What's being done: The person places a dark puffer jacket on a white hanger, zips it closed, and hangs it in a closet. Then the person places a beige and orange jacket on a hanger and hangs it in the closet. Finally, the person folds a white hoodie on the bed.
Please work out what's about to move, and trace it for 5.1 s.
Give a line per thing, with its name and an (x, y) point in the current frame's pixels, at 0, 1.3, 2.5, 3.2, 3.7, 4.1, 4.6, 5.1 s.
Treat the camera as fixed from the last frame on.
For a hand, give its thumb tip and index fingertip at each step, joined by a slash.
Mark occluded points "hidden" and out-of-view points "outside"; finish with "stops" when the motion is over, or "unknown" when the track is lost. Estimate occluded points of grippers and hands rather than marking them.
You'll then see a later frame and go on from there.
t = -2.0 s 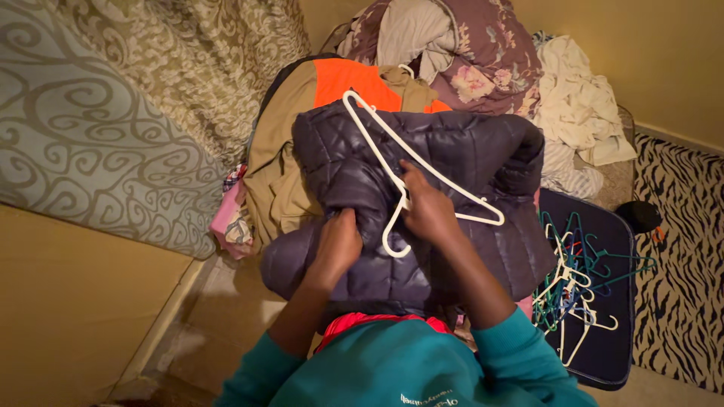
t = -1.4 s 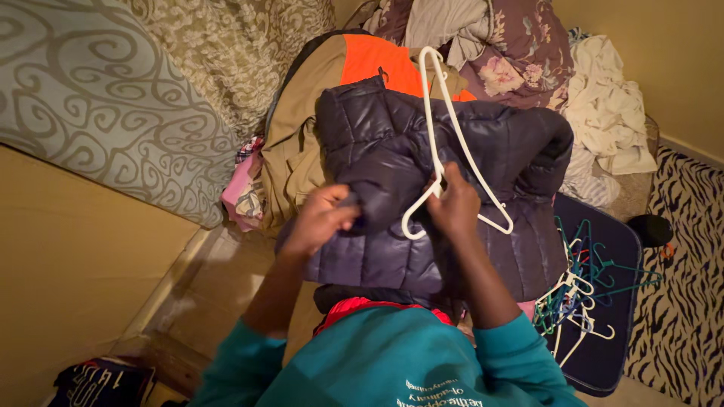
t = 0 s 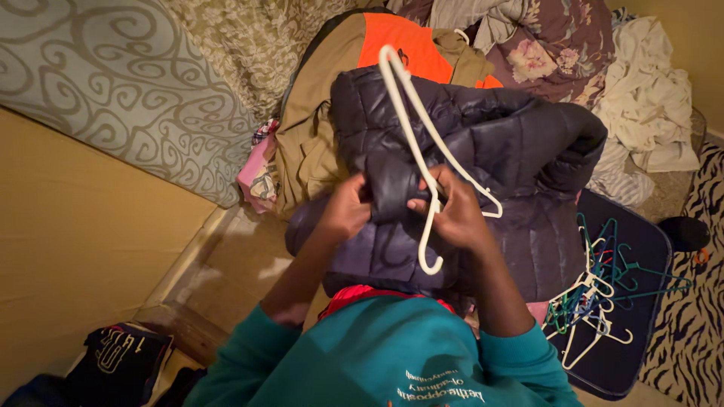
dark purple puffer jacket: (441, 187) (449, 193) (446, 197) (452, 193) (485, 186) (569, 138) (480, 122) (412, 171)
white plastic hanger: (430, 153) (444, 161) outside (587, 253) (624, 182) outside (687, 220) (545, 201)
left hand: (386, 202)/(389, 179) (377, 209)/(382, 193) (314, 88)/(281, 65) (433, 164)/(438, 137) (463, 217)/(459, 193) outside (373, 92)/(392, 74) (289, 173)/(287, 175)
right hand: (412, 207)/(426, 192) (422, 205)/(437, 193) (713, 235)/(686, 231) (543, 260)/(561, 264) (557, 242)/(588, 238) outside (652, 263)/(646, 235) (548, 228)/(542, 215)

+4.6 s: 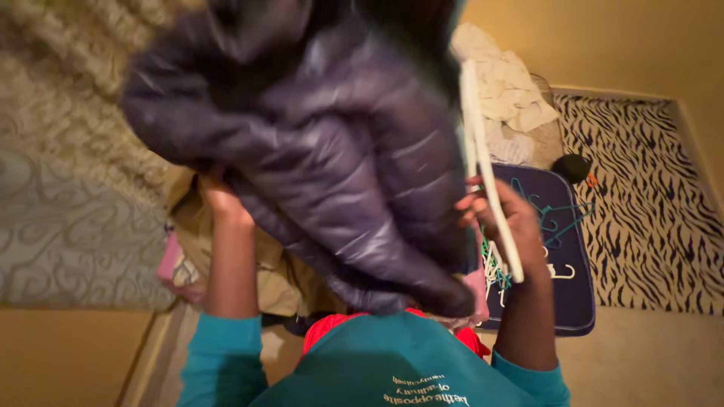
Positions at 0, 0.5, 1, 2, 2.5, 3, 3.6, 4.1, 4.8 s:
dark purple puffer jacket: (328, 147) (310, 206) (304, 201) (280, 218) (269, 213) (238, 229) (284, 214) (275, 208) (268, 166)
white plastic hanger: (481, 164) (413, 190) (391, 191) (339, 223) (342, 220) (289, 179) (300, 193) (207, 137) (170, 59)
left hand: (223, 155)/(236, 135) (193, 250)/(192, 253) (268, 214)/(258, 208) (266, 235)/(218, 218) (168, 212)/(173, 208) (244, 231)/(246, 215) (266, 223)/(250, 215) (180, 192)/(169, 186) (165, 125)/(147, 121)
right hand: (473, 205)/(467, 186) (417, 209)/(413, 201) (377, 222)/(388, 214) (334, 230)/(326, 210) (310, 225)/(312, 217) (255, 194)/(249, 183) (279, 171)/(276, 158) (342, 114)/(352, 116) (263, 191)/(255, 161)

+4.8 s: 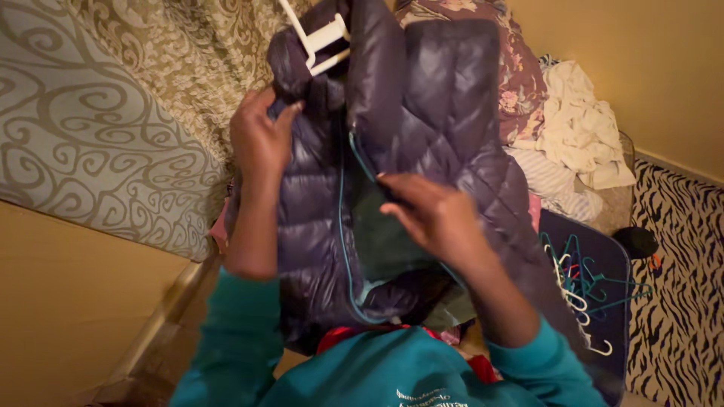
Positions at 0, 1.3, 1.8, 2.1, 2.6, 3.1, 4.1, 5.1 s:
dark purple puffer jacket: (396, 181) (374, 210) (390, 217) (417, 228) (412, 228) (406, 222) (400, 221) (406, 222)
white plastic hanger: (327, 43) (359, 121) stops
left hand: (300, 108)/(283, 99) (447, 294)/(436, 287) (455, 278)/(448, 273) (478, 317)/(473, 314) (476, 292)/(476, 290) (466, 273)/(472, 268) (473, 301)/(464, 295) (483, 295)/(482, 289)
right hand: (392, 208)/(395, 177) (496, 306)/(485, 314) (505, 304)/(492, 304) (573, 304)/(546, 297) (499, 282)/(495, 301) (496, 299)/(493, 298) (482, 300)/(489, 312) (486, 300)/(481, 306)

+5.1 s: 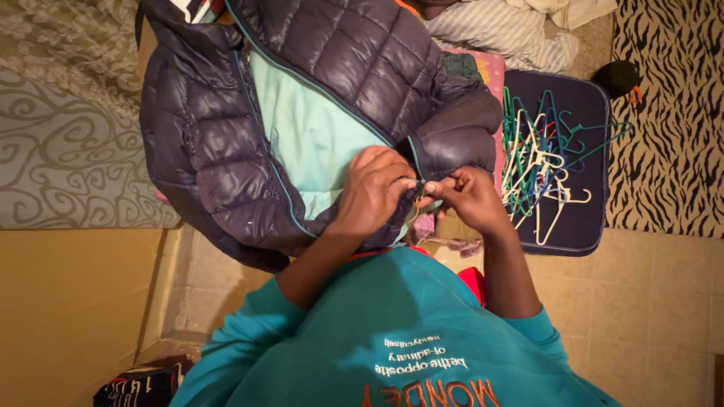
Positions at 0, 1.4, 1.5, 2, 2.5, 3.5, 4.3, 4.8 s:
dark purple puffer jacket: (317, 124) (316, 123) (317, 123) (317, 123) (315, 122) (315, 123) (322, 116) (328, 112)
left hand: (412, 182)/(410, 176) (428, 197)/(432, 183) (429, 196)/(430, 185) (435, 202)/(430, 190) (440, 190)/(433, 185) (443, 198)/(436, 192) (390, 195)/(402, 185) (463, 191)/(464, 180)
right hand: (430, 186)/(428, 193) (449, 205)/(452, 207) (449, 205)/(453, 207) (450, 201)/(453, 205) (446, 202)/(449, 205) (446, 208)/(442, 213) (451, 213)/(453, 220) (471, 223)/(470, 230)

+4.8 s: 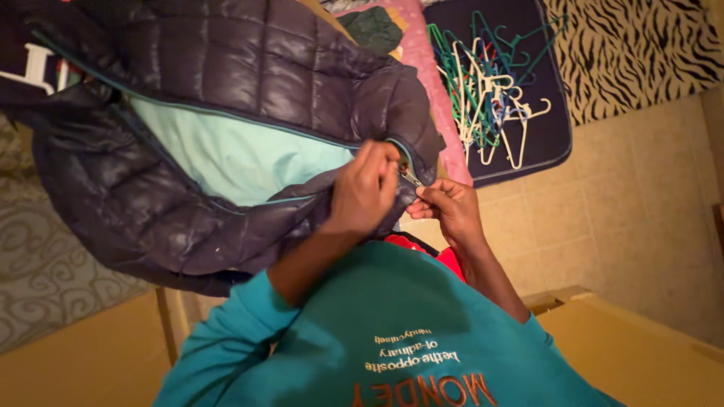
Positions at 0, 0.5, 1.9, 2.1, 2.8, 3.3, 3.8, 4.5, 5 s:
left hand: (396, 165)/(392, 155) (414, 183)/(402, 181) (317, 72)/(303, 53) (356, 89)/(367, 52) (411, 179)/(411, 168) (406, 184)/(408, 177) (416, 186)/(425, 168) (420, 187)/(416, 174) (403, 185)/(409, 169)
right hand: (424, 189)/(425, 196) (422, 186)/(423, 193) (438, 181)/(438, 188) (451, 181)/(446, 187) (431, 189)/(423, 194) (424, 196)/(423, 199) (432, 193)/(425, 199) (436, 194)/(426, 199) (427, 194)/(422, 197)

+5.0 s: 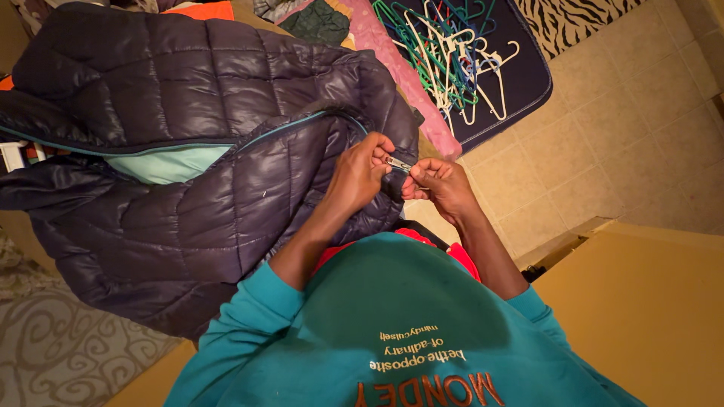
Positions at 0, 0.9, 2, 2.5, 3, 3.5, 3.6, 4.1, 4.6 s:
left hand: (387, 167)/(388, 150) (400, 170)/(396, 162) (401, 170)/(393, 168) (402, 171)/(394, 167) (404, 166)/(395, 165) stops
right hand: (415, 169)/(410, 174) (416, 173)/(409, 175) (414, 175)/(415, 173) (412, 169)/(411, 170) (413, 164)/(415, 166) (401, 174)/(405, 170) (404, 171)/(406, 167) (406, 173)/(409, 167) (411, 163)/(406, 168)

